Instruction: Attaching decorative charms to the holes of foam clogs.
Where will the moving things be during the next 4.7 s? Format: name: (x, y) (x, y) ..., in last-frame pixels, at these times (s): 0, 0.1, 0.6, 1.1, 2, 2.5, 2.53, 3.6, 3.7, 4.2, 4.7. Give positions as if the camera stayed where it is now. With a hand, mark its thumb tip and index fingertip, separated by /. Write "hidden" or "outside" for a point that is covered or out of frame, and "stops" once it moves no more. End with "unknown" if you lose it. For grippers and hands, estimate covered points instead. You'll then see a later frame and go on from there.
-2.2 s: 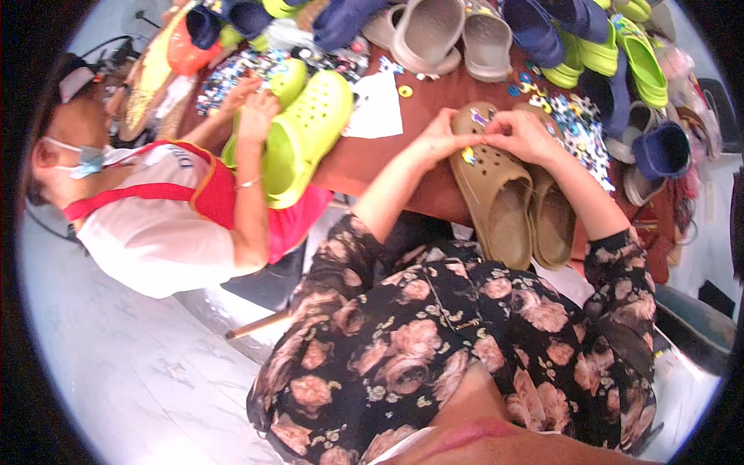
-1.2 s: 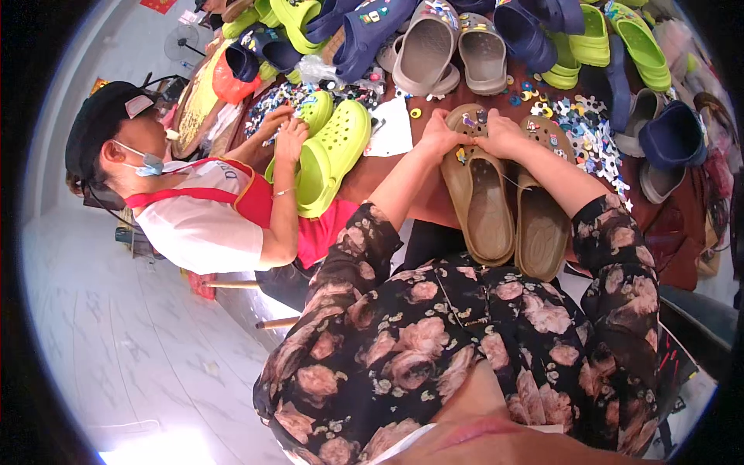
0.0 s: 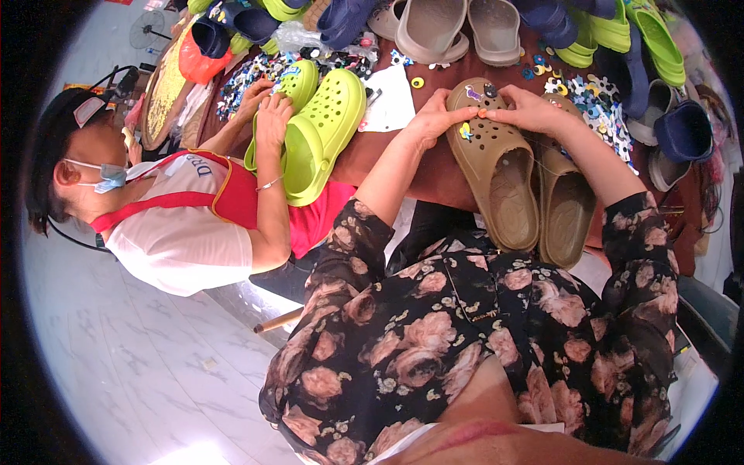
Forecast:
brown foam clog (left foot): (495, 163) (493, 163) (494, 164) (493, 166) (489, 176) (488, 178) (488, 179) stops
orange charm: (481, 113) (478, 113) (482, 111) (487, 109) (481, 124) (481, 132) (482, 133) hidden hidden hidden hidden
left hand: (480, 111)/(461, 97) (475, 111)/(456, 97) (480, 118)/(448, 92) (479, 107)/(462, 99) (474, 121)/(459, 108) (472, 130)/(460, 110) (472, 130)/(460, 110) (464, 117)/(453, 108) (468, 117)/(455, 107) (476, 130)/(462, 111) (485, 137)/(470, 117)
right hand: (488, 117)/(502, 97) (482, 116)/(499, 96) (484, 121)/(504, 96) (483, 117)/(486, 97) (477, 129)/(489, 114) (474, 137)/(500, 119) (473, 137)/(499, 118) (474, 128)/(479, 120) (476, 128)/(484, 119) (478, 133)/(495, 127) (478, 140)/(501, 118)

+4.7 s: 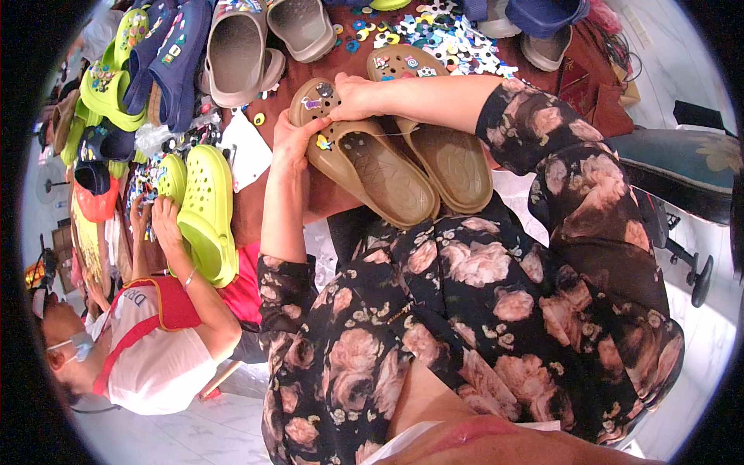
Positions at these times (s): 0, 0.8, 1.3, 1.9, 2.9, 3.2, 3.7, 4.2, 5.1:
left hand: (330, 118)/(311, 107) (291, 122)/(294, 118) (298, 120)/(299, 116) (296, 120)/(297, 117) (309, 93)/(279, 98) (329, 101)/(321, 102) (331, 111)/(320, 109) (301, 105)/(301, 100) (300, 105)/(301, 99)
right hand: (327, 124)/(344, 88) (377, 15)/(376, 18) (356, 39)/(357, 29) (339, 92)/(341, 84) (336, 98)/(343, 91) (336, 110)/(357, 93) (337, 109)/(346, 95) (327, 107)/(336, 89) (348, 47)/(353, 40)

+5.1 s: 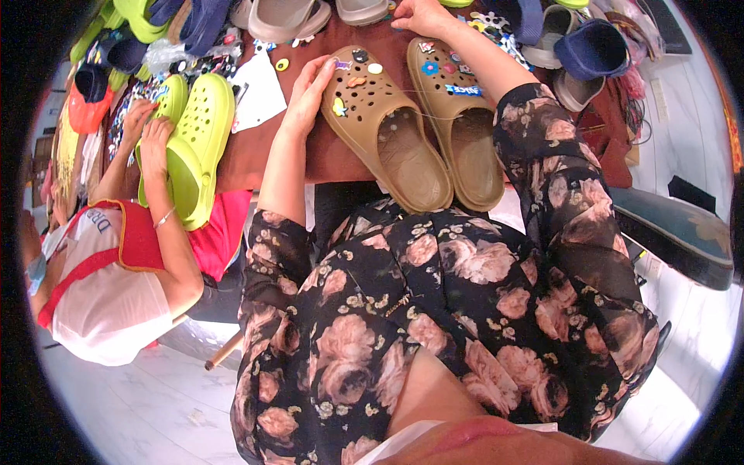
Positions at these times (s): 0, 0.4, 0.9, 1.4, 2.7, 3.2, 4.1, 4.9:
blue flower charm: hidden hidden hidden (383, 41) (354, 110) hidden hidden (363, 99)
left hand: (335, 62)/(334, 58) (322, 58)/(333, 59) (315, 76)/(312, 68) (379, 140)/(346, 104) (349, 111)/(354, 123) (359, 109)/(356, 117) (367, 129)/(354, 97) (371, 115)/(367, 88)
right hand: (397, 25)/(403, 20) (404, 34)/(408, 24) (389, 47)/(397, 34) (389, 46)/(392, 42) (387, 134)/(352, 111) (373, 112)/(374, 106) (383, 105)/(367, 102) (445, 24)/(447, 20)

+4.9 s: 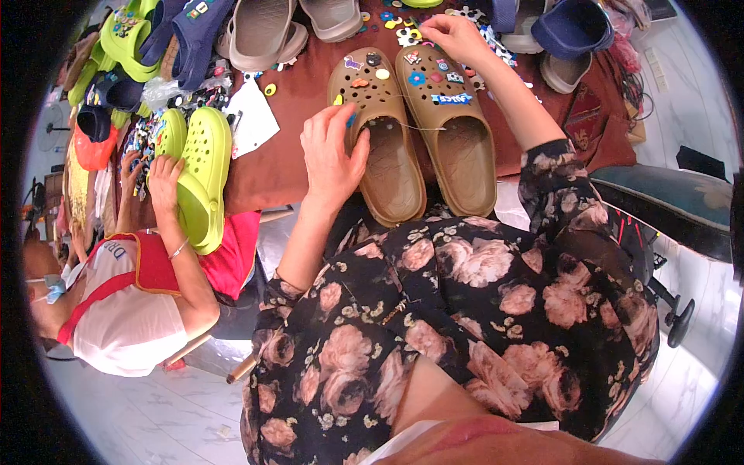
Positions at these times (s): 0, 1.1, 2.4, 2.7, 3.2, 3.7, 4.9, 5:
yellow charm: (423, 28) (361, 82) hidden hidden (366, 104) (367, 106) hidden hidden
left hand: (359, 134)/(350, 109) (346, 128)/(345, 118) (362, 125)/(336, 87) (368, 126)/(355, 97) (369, 123)/(363, 98) (372, 120)/(364, 101) (368, 125)/(368, 112) (369, 124)/(369, 110)
right hand: (422, 34)/(424, 30) (371, 84)/(367, 79) (369, 113)/(364, 103) (376, 109)/(369, 99) (386, 106)/(377, 94) (383, 105)/(378, 98) (387, 110)/(385, 104) (387, 109)/(385, 103)

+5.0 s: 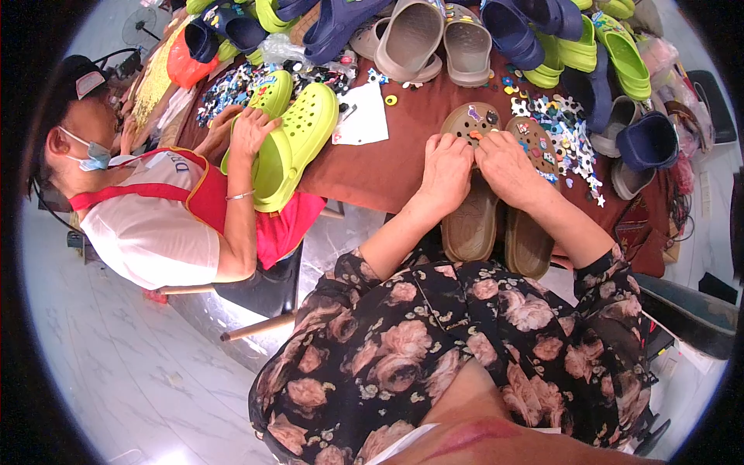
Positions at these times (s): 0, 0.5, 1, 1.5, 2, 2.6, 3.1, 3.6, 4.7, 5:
small white-grey charm: hidden hidden hidden hidden hidden (540, 98) (475, 143) (475, 143) hidden hidden
left hand: (463, 171)/(469, 159) (467, 169)/(470, 159) (465, 164)/(466, 130) (477, 172)/(474, 153) (482, 177)/(480, 152) (468, 179)/(469, 146) (472, 171)/(465, 140) (469, 164)/(474, 133) (468, 152)/(474, 126) (465, 153)/(466, 131)
right hand: (484, 164)/(484, 159) (487, 165)/(485, 159) (480, 165)/(478, 150) (516, 155)/(516, 149) (536, 107)/(537, 104) (541, 95)/(542, 97) (477, 139)/(472, 132) (483, 141)/(478, 133) (477, 150)/(477, 146) (475, 154)/(476, 151)

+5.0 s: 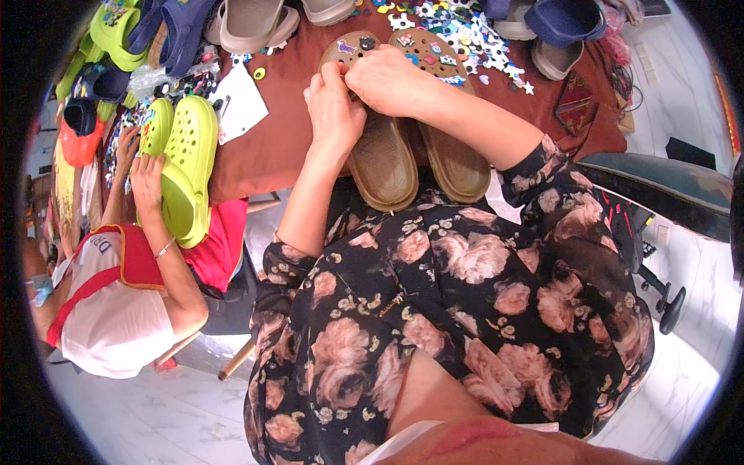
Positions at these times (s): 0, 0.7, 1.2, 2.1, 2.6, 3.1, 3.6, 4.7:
left hand: (354, 93)/(346, 70) (351, 97)/(340, 70) (352, 98)/(349, 70) (359, 101)/(351, 78) (362, 96)/(368, 77) (360, 100)/(367, 87) (360, 97)/(366, 86) (355, 101)/(364, 71)
right hand: (365, 90)/(365, 86) (360, 90)/(362, 85) (375, 84)/(372, 81) (377, 78)/(381, 71) (389, 101)/(380, 80) (385, 101)/(389, 95) (384, 91)/(384, 87) (394, 99)/(390, 91)

